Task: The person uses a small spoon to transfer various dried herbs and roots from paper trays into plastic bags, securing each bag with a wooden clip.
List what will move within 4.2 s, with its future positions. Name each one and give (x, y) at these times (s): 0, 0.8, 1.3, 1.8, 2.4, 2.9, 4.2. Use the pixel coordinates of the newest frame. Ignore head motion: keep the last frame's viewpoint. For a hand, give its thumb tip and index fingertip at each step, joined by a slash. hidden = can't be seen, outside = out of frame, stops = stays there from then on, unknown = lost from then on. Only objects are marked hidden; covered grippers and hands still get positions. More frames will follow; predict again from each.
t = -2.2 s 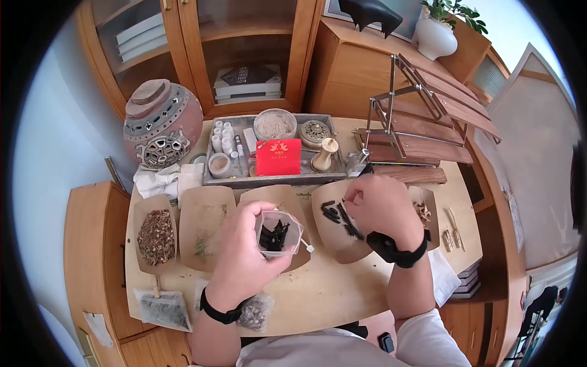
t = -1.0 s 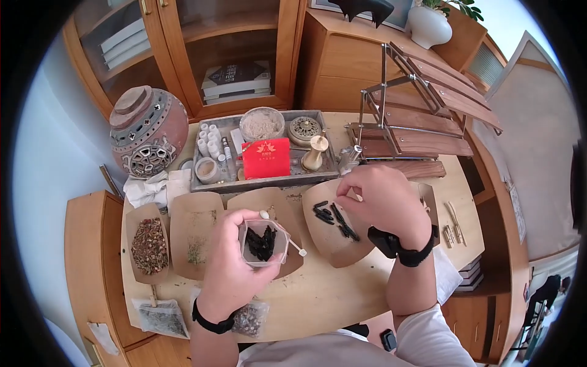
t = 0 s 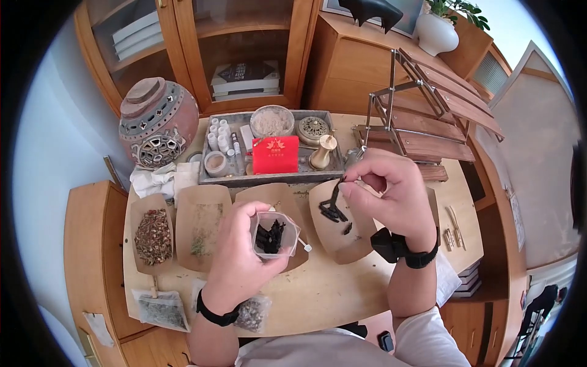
black root stick: (336, 193) (276, 224) hidden hidden hidden hidden hidden
right hand: (345, 196)/(347, 186) (287, 218)/(286, 213) (343, 199)/(342, 198) (345, 205)/(344, 201) (343, 201)/(344, 195) (274, 233)/(271, 224) (332, 184)/(331, 178)

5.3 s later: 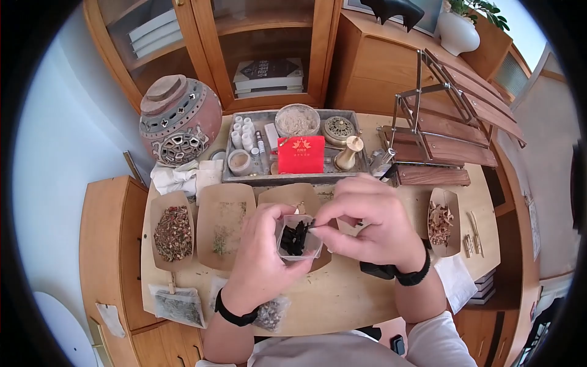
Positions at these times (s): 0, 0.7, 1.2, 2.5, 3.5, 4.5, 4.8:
black root stick: hidden hidden (371, 233) (291, 235) hidden hidden hidden
black root stick: hidden hidden hidden hidden (353, 215) (351, 202) (328, 226)
right hand: (320, 230)/(323, 223) (315, 222)/(313, 218) (380, 231)/(379, 231) (305, 239)/(302, 231) (371, 212)/(370, 212) (373, 209)/(373, 205) (352, 232)/(353, 223)

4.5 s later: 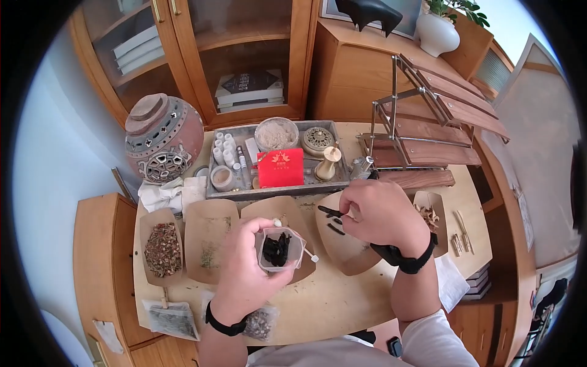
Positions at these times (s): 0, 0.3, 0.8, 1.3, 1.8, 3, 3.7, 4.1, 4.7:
black root stick: (330, 212) (306, 238) (298, 235) (298, 237) (280, 240) hidden hidden hidden hidden
right hand: (352, 218)/(352, 213) (330, 242)/(330, 234) (321, 244)/(324, 234) (320, 241)/(320, 234) (297, 246)/(299, 239) (343, 225)/(342, 220) (287, 247)/(285, 241) (286, 245)/(283, 240) (351, 209)/(349, 209)

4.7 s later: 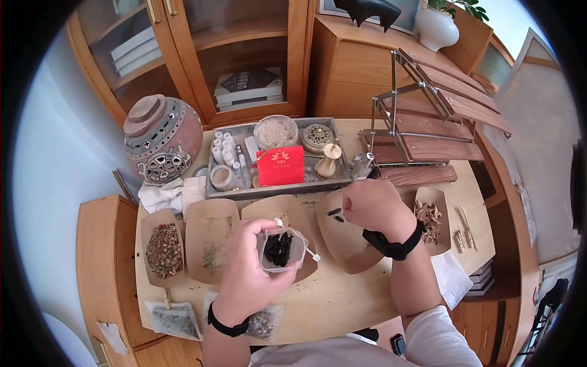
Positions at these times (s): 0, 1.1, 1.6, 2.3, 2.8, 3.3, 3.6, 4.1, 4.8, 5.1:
plastic bag of black root sticks: (281, 250) (277, 251) (282, 250) (281, 250) (282, 250) (275, 251) (273, 245) (290, 304) (327, 340) (331, 347)
black root stick: (339, 219) (281, 243) hidden hidden hidden hidden hidden hidden hidden hidden
black root stick: (334, 212) hidden hidden (334, 214) (303, 219) hidden hidden hidden hidden hidden
left hand: (295, 266)/(272, 228) (291, 264)/(268, 223) (292, 264)/(269, 223) (290, 263)/(270, 223) (291, 262)/(269, 223) (297, 265)/(270, 224) (296, 263)/(265, 219) (305, 321)/(280, 250) (310, 321)/(308, 305) (295, 321)/(305, 314)
right hand: (353, 207)/(350, 207) (292, 247)/(291, 241) (304, 225)/(303, 219) (344, 215)/(341, 210) (315, 223)/(315, 213) (296, 258)/(294, 246) (291, 271)/(299, 260) (322, 310)/(331, 305) (342, 323)/(334, 313) (349, 315)/(339, 318)

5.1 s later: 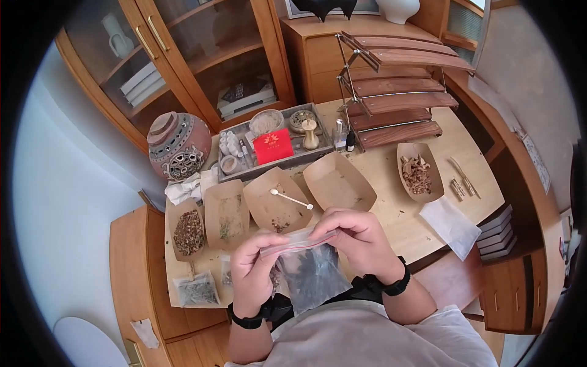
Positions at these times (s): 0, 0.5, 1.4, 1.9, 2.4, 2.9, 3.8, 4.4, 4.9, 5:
plastic bag of black root sticks: (309, 271) (308, 264) (295, 262) (334, 254) (308, 260) (312, 263) (306, 269) (327, 285) (313, 278) (308, 273)
wooden clip: (457, 189) (457, 189) (457, 189) (457, 189) (456, 187) (455, 178) (313, 256) (314, 255) (304, 247) (304, 243)
plastic bag of brown herb bits: (227, 272) (227, 272) (227, 272) (227, 272) (227, 272) (227, 272) (227, 272) (239, 273) (259, 285) (259, 284)
left hand: (275, 244)/(283, 237) (282, 244)/(283, 233) (286, 253)/(282, 237) (326, 256)/(322, 249) (299, 258)/(291, 255) (303, 261)/(296, 258) (301, 263)/(301, 259) (289, 290)/(276, 261) (265, 300)/(249, 276) (263, 293)/(248, 270)
right hand: (321, 237)/(309, 238) (311, 243)/(307, 231) (322, 253)/(321, 249) (396, 231)/(398, 222) (460, 193)/(464, 189) (459, 185)/(461, 175) (313, 264)/(304, 243) (321, 272)/(321, 263) (315, 284)/(320, 239) (311, 284)/(316, 238)

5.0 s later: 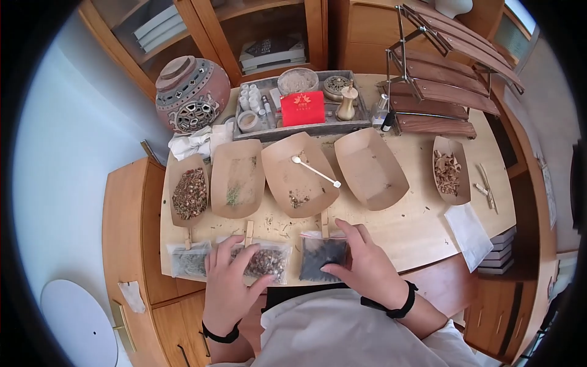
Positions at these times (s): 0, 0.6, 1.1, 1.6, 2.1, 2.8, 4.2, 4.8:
plastic bag of brown herb bits: (263, 261) (314, 284) stops
empty translucent bag: (468, 235) (468, 235) (468, 235) (468, 235) (468, 235) (468, 235) (316, 125) (364, 178)
paper tray of tan root pieces: (449, 171) (449, 171) (449, 171) (449, 171) (445, 170) (414, 170) (425, 152) (425, 152)
paper tray with spoon and crumbs: (300, 174) (300, 172) (299, 172) (312, 163) stops
left hand: (271, 277)/(257, 249) (302, 225)/(302, 219) (290, 219)/(289, 215) (284, 222)/(283, 204) (362, 213)/(367, 198) (359, 222)/(360, 208) (304, 115)/(302, 102) (386, 210)/(373, 100)
right hand: (327, 273)/(341, 223) (391, 220)/(388, 204) (368, 210)/(367, 206) (457, 175)/(467, 164) (463, 180)/(467, 172) (443, 179)/(441, 162) (383, 166)/(385, 103) (368, 148)/(364, 80)

